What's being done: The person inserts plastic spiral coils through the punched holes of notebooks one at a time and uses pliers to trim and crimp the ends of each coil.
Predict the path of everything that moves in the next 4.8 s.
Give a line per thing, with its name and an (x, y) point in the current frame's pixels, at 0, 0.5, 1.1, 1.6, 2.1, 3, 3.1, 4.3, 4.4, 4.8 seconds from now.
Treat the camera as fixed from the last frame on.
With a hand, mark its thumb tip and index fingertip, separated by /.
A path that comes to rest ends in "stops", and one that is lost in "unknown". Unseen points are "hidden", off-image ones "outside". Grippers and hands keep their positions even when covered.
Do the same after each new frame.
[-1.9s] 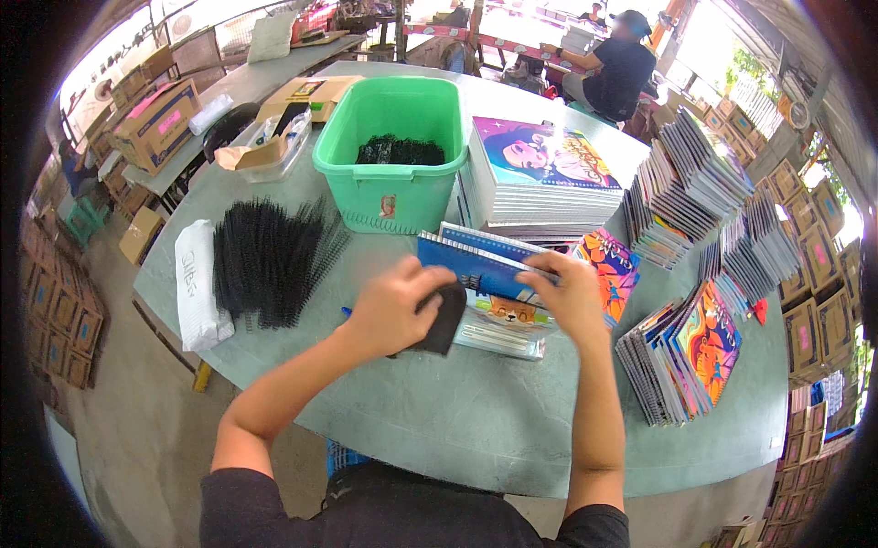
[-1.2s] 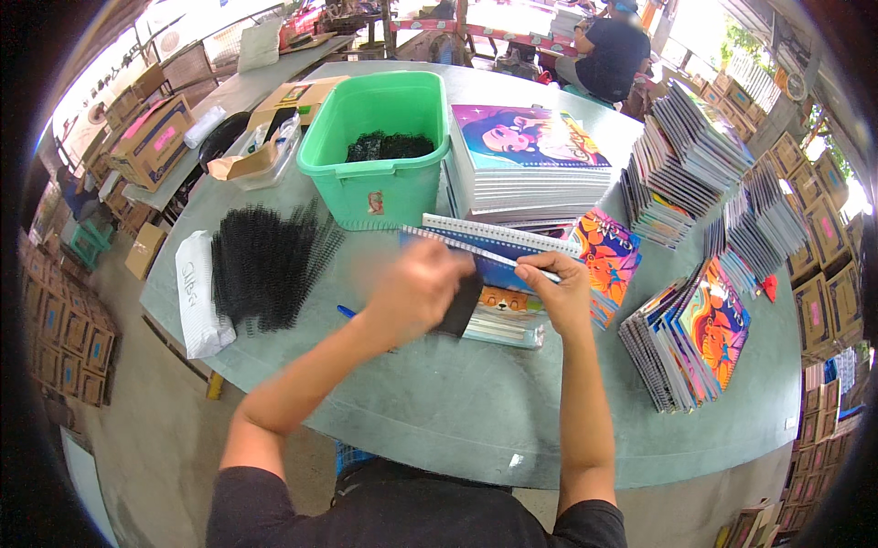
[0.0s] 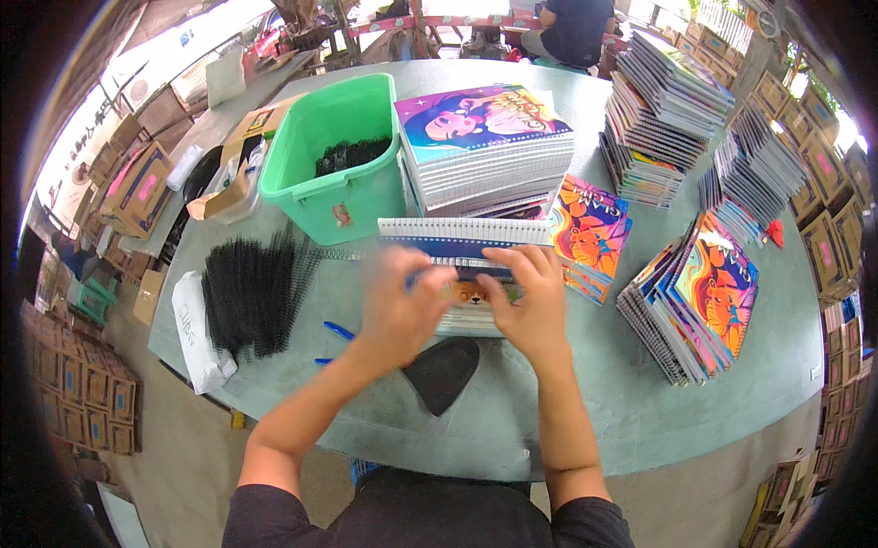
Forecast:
black rubber pad: (442, 373) (442, 373) (443, 386) (434, 383) (451, 398) (465, 349) (465, 349) (438, 305) (431, 284) (461, 314)
blue-backed colorful notebook: (460, 269) (445, 266) (437, 266) (449, 266) (431, 272) (460, 272) (463, 274) (451, 264) (462, 265) (454, 268)
black spiral coil: (377, 256) (378, 256) (394, 250) (381, 255) (393, 262) (414, 260) (414, 261) (391, 259) (390, 258) (399, 256)
left hand: (454, 297)/(453, 277) (439, 277)/(435, 254) (456, 360)/(460, 335) (434, 266)/(436, 257) (474, 378)/(485, 355) (449, 281)/(449, 259) (446, 281)/(446, 261) (428, 295)/(424, 258) (419, 269)/(418, 238) (446, 287)/(453, 267)
right hand: (489, 280)/(492, 255) (464, 281)/(459, 253) (453, 264)/(457, 248) (455, 260)/(461, 250) (450, 262)/(460, 244) (488, 279)/(486, 258) (488, 281)/(486, 257) (477, 263)/(469, 248) (488, 261)/(471, 244) (497, 260)/(484, 246)

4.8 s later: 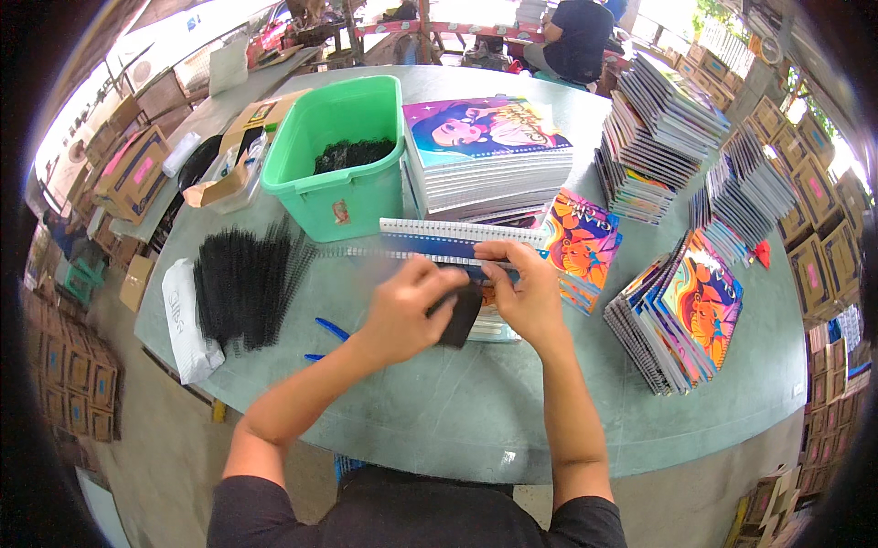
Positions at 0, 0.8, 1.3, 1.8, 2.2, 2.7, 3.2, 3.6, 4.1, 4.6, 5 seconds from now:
black rubber pad: (458, 314) (483, 302) (461, 367) stops
blue-handled pliers: (333, 342) (333, 342) (333, 342) (333, 342) (333, 342) (333, 342) (333, 342) (347, 345) (321, 296) (309, 288) (302, 293)
blue-backed colorful notebook: (453, 270) (460, 259) (450, 278) (461, 277) (469, 279) (432, 272) (462, 276) (437, 281) (423, 279) (433, 277) (437, 274)
black spiral coil: (401, 255) (430, 244) (421, 262) (427, 259) (426, 262) (428, 256) (444, 259) (450, 255) (454, 249) (456, 255) (460, 264)
left hand: (444, 287)/(454, 268) (472, 263)/(479, 238) (487, 299)/(484, 270) (472, 279)/(466, 264) (474, 275)/(464, 262) (516, 281)/(518, 264) (474, 321)/(481, 296) (351, 354)/(358, 325) (367, 292)/(378, 289) (372, 278)/(360, 281) (379, 283)/(369, 283)
right hand: (495, 265)/(483, 250) (527, 258)/(512, 244) (495, 273)/(492, 265) (497, 275)/(500, 259) (497, 277)/(498, 258) (511, 282)/(509, 283) (511, 282)/(518, 256) (395, 269)/(392, 246) (392, 251)/(367, 240) (384, 255)/(372, 241) (386, 264)/(385, 244)

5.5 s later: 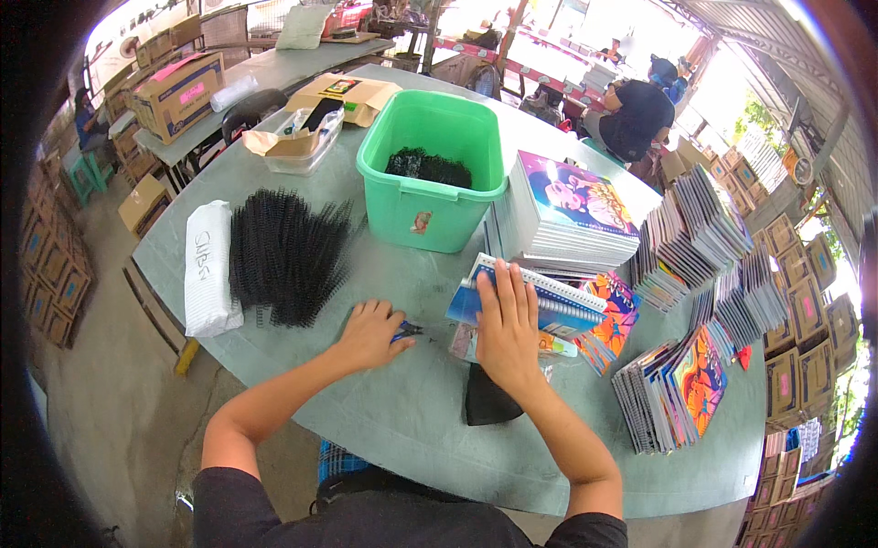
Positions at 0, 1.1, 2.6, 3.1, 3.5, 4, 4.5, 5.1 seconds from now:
blue-backed colorful notebook: (528, 310) (689, 385) (701, 377) stops
blue-backed colorful notebook: hidden hidden (700, 301) (615, 315) (556, 317) (526, 310) (524, 308) (536, 307)
black spiral coil: hidden hidden hidden hidden hidden hidden (335, 309) (347, 260)
left hand: (408, 343)/(401, 316) (416, 239)/(423, 237) (525, 333)/(535, 290) (567, 307)/(600, 273) (538, 294)/(542, 246) (362, 297)/(350, 282) (323, 321)/(316, 308) (368, 259)/(363, 246)
right hand: (487, 317)/(484, 278) (704, 343)/(711, 339) (720, 337)/(739, 338) (652, 400)/(680, 383) (591, 325)/(620, 308) (605, 301)/(591, 307) (601, 301)/(583, 304) (506, 267)/(515, 254)

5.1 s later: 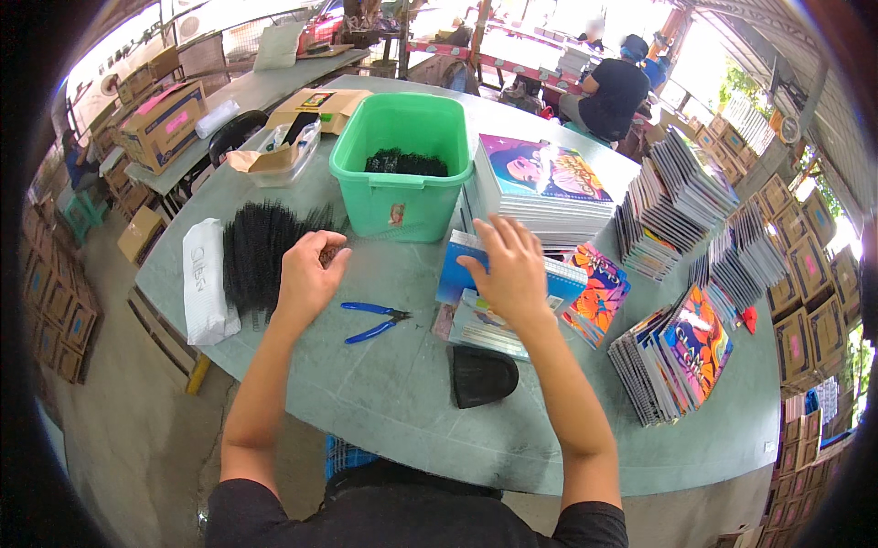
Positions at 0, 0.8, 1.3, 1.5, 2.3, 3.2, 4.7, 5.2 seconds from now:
black rubber pad: (483, 375) (483, 375) (483, 375) (483, 375) (445, 292) (388, 235) (443, 325) (447, 299)
blue-backed colorful notebook: (510, 281) (520, 282) (519, 282) (519, 282) (502, 279) (508, 289) (482, 285) (495, 279)
black spiral coil: (327, 255) (388, 286) (389, 264) (386, 256) (420, 251) hidden (427, 262) (443, 251)
left hand: (345, 252)/(340, 240) (441, 272)/(436, 262) (435, 265)/(429, 251) (430, 261)/(423, 250) (417, 272)/(434, 247) (365, 238)/(330, 195) (426, 300)/(444, 285) (435, 273)/(448, 249)
right hand: (476, 245)/(484, 231) (446, 270)/(465, 262) (454, 270)/(458, 259) (456, 267)/(463, 253) (508, 278)/(512, 278) (431, 253)/(445, 253) (485, 277)/(486, 270) (512, 282)/(510, 270)

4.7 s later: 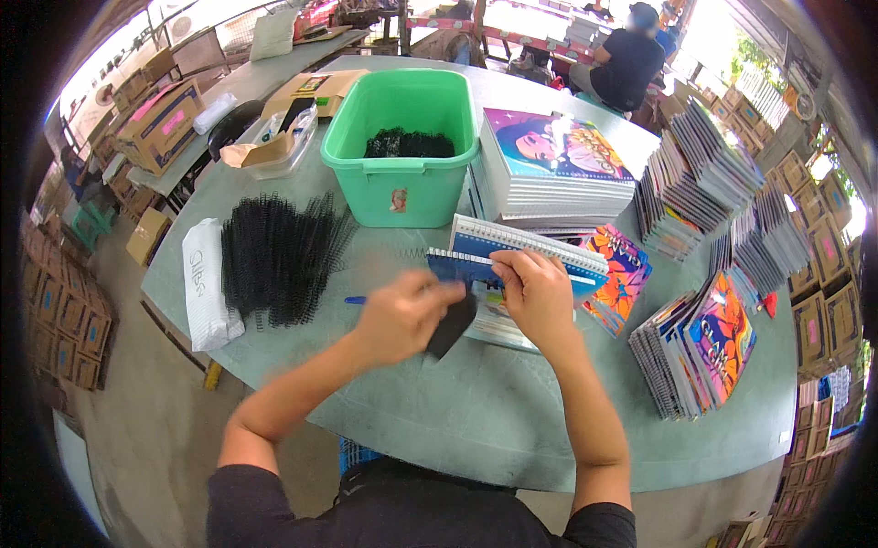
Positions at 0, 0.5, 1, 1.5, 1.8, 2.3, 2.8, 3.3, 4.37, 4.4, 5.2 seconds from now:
black rubber pad: (451, 322) (456, 294) (480, 288) (509, 326) (532, 277) (538, 325) (529, 369) (508, 378) stops
blue-handled pliers: (358, 300) (358, 300) (358, 300) (358, 300) (358, 300) (358, 300) (358, 300) (358, 300) (381, 315) (384, 307) (418, 291)
blue-backed colorful notebook: (494, 277) (511, 269) (531, 278) (530, 278) (561, 285) (533, 286) (529, 284) (524, 281) (507, 278) (509, 278) (529, 276)
black spiral coil: (432, 253) (448, 241) (479, 242) (495, 251) (494, 255) (493, 261) (505, 263) (518, 261) (505, 256) (507, 255) (531, 265)
left hand: (432, 295)/(452, 278) (441, 266)/(454, 239) (466, 254)/(477, 231) (503, 301)/(522, 288) (515, 250)/(524, 216) (525, 306)/(550, 294) (538, 352)/(552, 336) (572, 289)/(577, 271) (381, 334)/(380, 307) (386, 331)/(383, 306) (431, 274)/(454, 288)
right hand: (497, 267)/(497, 260) (527, 271)/(524, 259) (567, 282)/(565, 275) (566, 280)/(564, 272) (587, 274)/(565, 270) (605, 276)/(559, 276) (579, 281)/(551, 278) (559, 296)/(552, 283) (579, 293)/(572, 272) (571, 292)/(565, 269) (457, 248)/(460, 234)

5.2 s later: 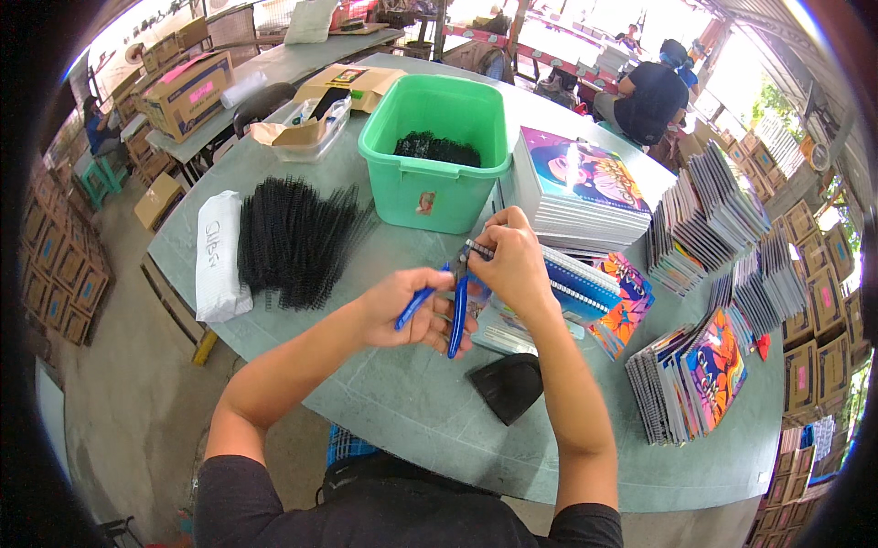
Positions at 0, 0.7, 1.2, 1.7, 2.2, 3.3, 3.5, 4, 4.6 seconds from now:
blue-handled pliers: (447, 288) (414, 325) (423, 313) (424, 314) (411, 313) stops
blue-backed colorful notebook: (546, 288) (539, 283) (759, 271) (708, 374) (699, 361) (718, 365) stops
blue-backed colorful notebook: hidden hidden (533, 281) (533, 281) (533, 281) (540, 278) (535, 283) (543, 298) (542, 292)
black spiral coil: (546, 279) (542, 268) (784, 234) (690, 338) hidden hidden hidden hidden hidden
black spiral coil: hidden hidden hidden hidden hidden (330, 229) (325, 191) (438, 236) (435, 263)
left hand: (452, 275)/(471, 292) (413, 334)/(409, 303) (411, 322)/(406, 295) (408, 323)/(402, 297) (382, 311)/(373, 285) (337, 231)/(329, 225) (333, 175)/(330, 157) (457, 215)/(451, 212) (471, 262)/(467, 255)
right hand: (478, 255)/(482, 241) (508, 295)/(522, 250) (771, 269)/(784, 253) (721, 417)/(720, 407) (698, 302)/(703, 321) (509, 250)/(515, 228) (488, 265)/(497, 246) (496, 309)/(475, 296) (482, 270)/(485, 254)

